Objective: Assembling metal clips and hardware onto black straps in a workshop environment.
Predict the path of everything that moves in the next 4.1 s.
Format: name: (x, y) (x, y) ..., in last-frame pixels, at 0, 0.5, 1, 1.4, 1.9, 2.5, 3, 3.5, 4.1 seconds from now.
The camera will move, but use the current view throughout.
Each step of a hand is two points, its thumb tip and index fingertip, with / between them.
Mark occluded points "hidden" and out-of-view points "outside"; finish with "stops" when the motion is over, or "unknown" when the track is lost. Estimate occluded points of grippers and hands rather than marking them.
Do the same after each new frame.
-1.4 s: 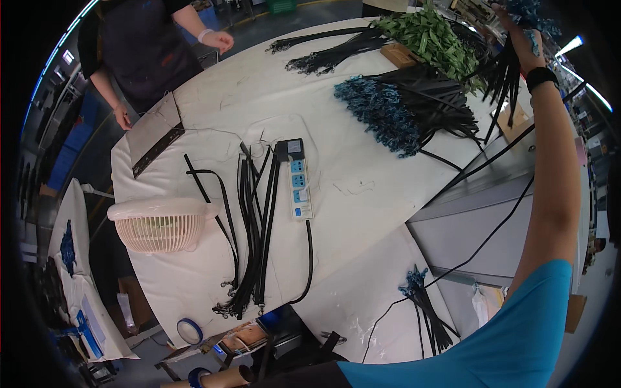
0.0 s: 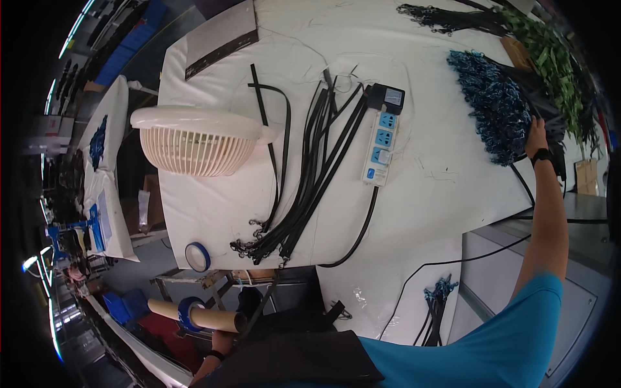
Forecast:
left hand: (235, 328)/(234, 324) (239, 330)/(237, 326) (235, 336)/(237, 331) (226, 349)/(232, 346) (271, 325)/(274, 314) (271, 302)/(271, 297) (261, 309)/(259, 303) (254, 313)/(253, 307) (255, 304)/(254, 299)
right hand: (537, 137)/(536, 114) (519, 146)/(521, 141) (336, 273)/(336, 268) (310, 327)/(312, 324) (298, 335)/(302, 334) outside outside (266, 288)/(270, 279) (268, 202)/(271, 198)

